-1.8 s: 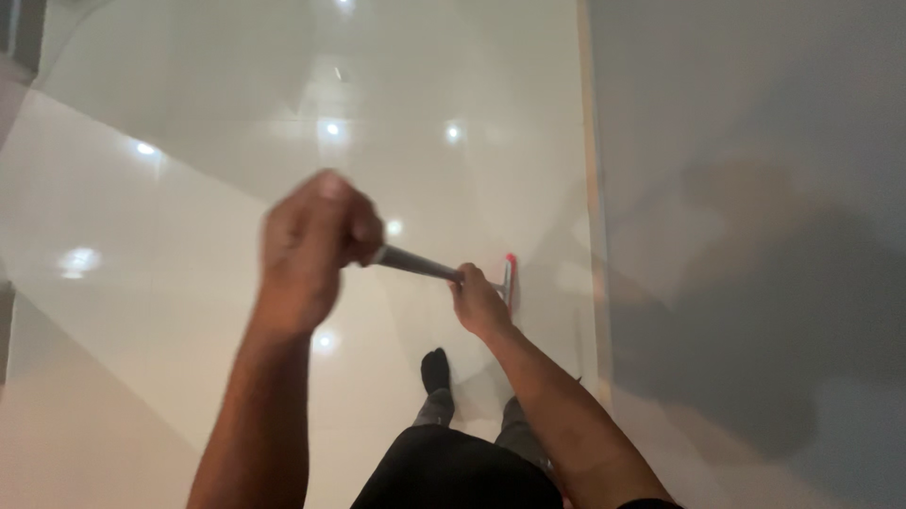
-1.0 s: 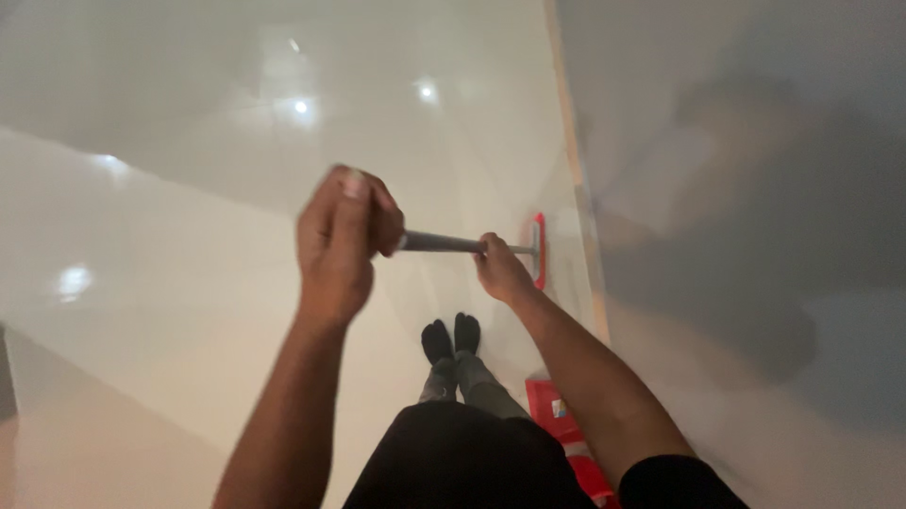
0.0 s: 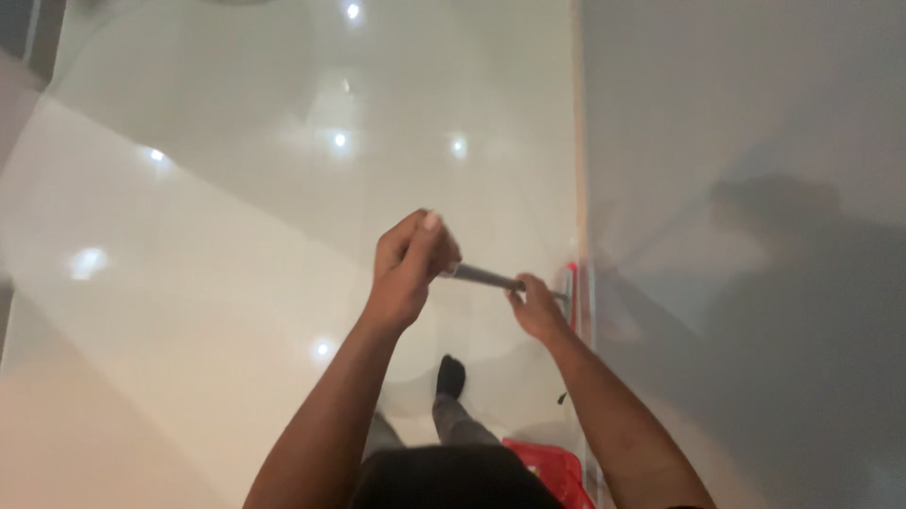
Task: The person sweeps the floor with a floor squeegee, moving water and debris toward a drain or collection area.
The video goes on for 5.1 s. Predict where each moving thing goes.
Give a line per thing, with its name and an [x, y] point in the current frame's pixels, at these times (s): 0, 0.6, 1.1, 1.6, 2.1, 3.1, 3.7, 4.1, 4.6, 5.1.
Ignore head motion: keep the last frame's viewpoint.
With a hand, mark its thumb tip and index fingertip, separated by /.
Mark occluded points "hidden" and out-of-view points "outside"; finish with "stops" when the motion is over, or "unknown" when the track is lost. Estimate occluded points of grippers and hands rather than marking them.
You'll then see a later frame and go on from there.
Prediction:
gray-handled floor squeegee with red head: [507, 284] [402, 263] [414, 251] [381, 236] [275, 213] [325, 215] [378, 230] [389, 245] [285, 256] [371, 250]
left hand: [433, 217]/[437, 256] [294, 173]/[296, 225] [287, 169]/[294, 208] [260, 146]/[266, 186] outside/[3, 155] [149, 100]/[163, 159] [233, 150]/[244, 175] [272, 168]/[284, 192] [50, 160]/[78, 185] [249, 199]/[255, 217]
right hand: [505, 288]/[516, 279] [402, 278]/[414, 272] [429, 268]/[440, 259] [401, 254]/[411, 249] [312, 244]/[320, 237] [354, 241]/[364, 238] [413, 252]/[419, 244] [418, 263]/[424, 256] [327, 276]/[338, 270] [406, 266]/[414, 258]

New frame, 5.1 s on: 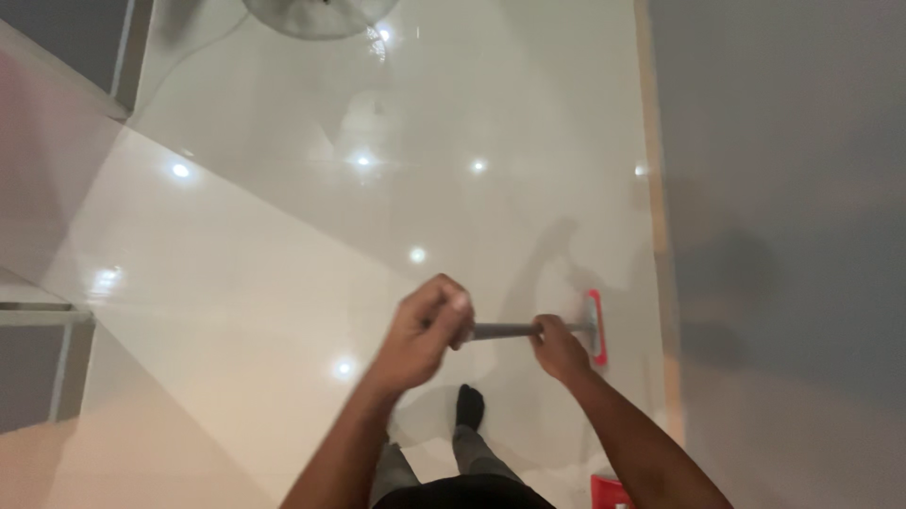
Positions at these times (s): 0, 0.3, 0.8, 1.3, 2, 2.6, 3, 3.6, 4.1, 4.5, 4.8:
gray-handled floor squeegee with red head: [527, 329] [502, 315] [391, 305] [452, 303] [396, 306] [440, 287] [408, 284] [344, 293] [481, 307] [412, 302] [320, 292]
left hand: [466, 304]/[466, 319] [436, 277]/[436, 295] [251, 236]/[254, 259] [322, 246]/[322, 265] [259, 236]/[259, 261] [316, 249]/[315, 267] [312, 225]/[320, 240] [122, 223]/[160, 232] [370, 239]/[412, 279] [220, 236]/[306, 270] outside/[146, 256]
right hand: [531, 331]/[536, 322] [511, 322]/[517, 316] [405, 315]/[414, 308] [472, 311]/[478, 305] [413, 317]/[419, 316] [461, 299]/[463, 292] [431, 295]/[437, 293] [377, 312]/[381, 305] [498, 315]/[500, 312] [436, 316]/[443, 310] [356, 305]/[361, 300]

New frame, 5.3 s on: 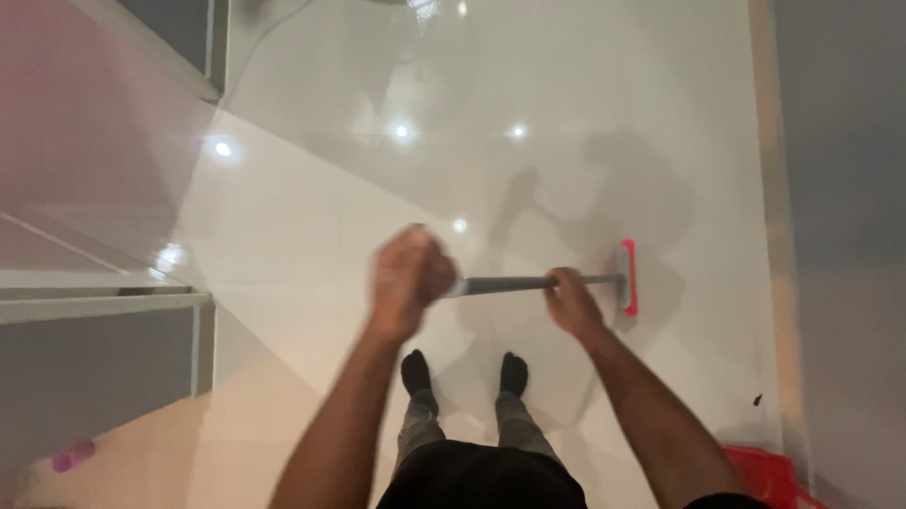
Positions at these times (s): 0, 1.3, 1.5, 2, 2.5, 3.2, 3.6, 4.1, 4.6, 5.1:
gray-handled floor squeegee with red head: [538, 283] [457, 306] [484, 306] [372, 306] [352, 307] [356, 289] [322, 323] [442, 317] [341, 319] [325, 329]
left hand: [418, 231]/[423, 263] [340, 267]/[344, 296] [401, 251]/[411, 281] [220, 257]/[245, 291] [39, 287]/[97, 319] [163, 240]/[194, 274] [10, 321]/[82, 340] [319, 287]/[330, 316] [174, 306]/[187, 350] [94, 339]/[119, 374]
right hand: [546, 285]/[549, 279] [484, 305]/[486, 306] [500, 308]/[505, 305] [399, 304]/[406, 303] [391, 309]/[399, 292] [390, 292]/[395, 288] [362, 321]/[369, 308] [459, 308]/[466, 302] [373, 309]/[383, 301] [370, 319]/[379, 309]

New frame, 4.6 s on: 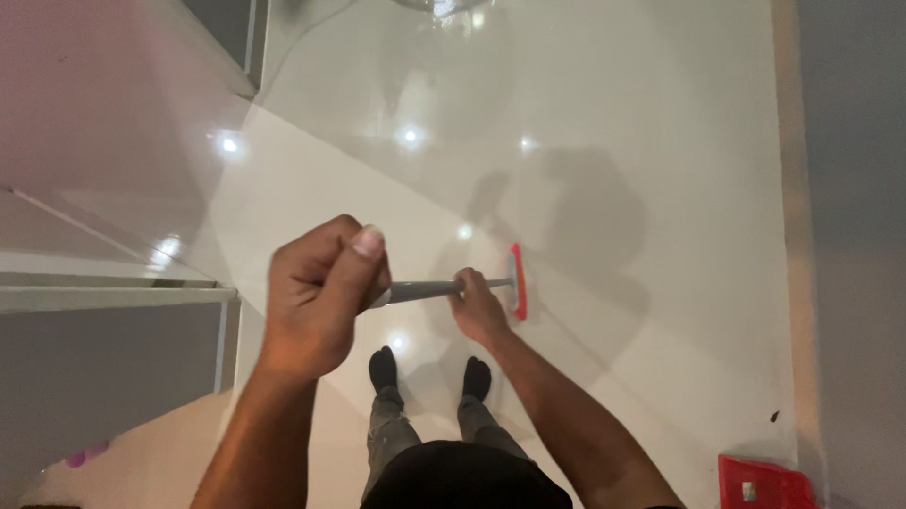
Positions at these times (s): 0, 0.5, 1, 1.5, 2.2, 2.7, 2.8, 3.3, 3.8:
gray-handled floor squeegee with red head: [447, 287] [436, 294] [458, 297] [331, 290] [478, 309] [331, 319] [297, 321] [383, 301] [378, 316]
left hand: [367, 236]/[366, 285] [285, 262]/[296, 304] [364, 248]/[365, 278] [133, 251]/[159, 296] [413, 256]/[411, 286] [125, 270]/[148, 312] [34, 279]/[73, 320] [184, 261]/[194, 298] [235, 288]/[244, 319]
right hand: [448, 288]/[456, 282] [449, 297]/[457, 288] [468, 299]/[475, 299] [358, 295]/[368, 287] [490, 309]/[500, 306] [359, 315]/[371, 313] [331, 318]/[343, 313] [415, 305]/[424, 302] [406, 313]/[415, 312]

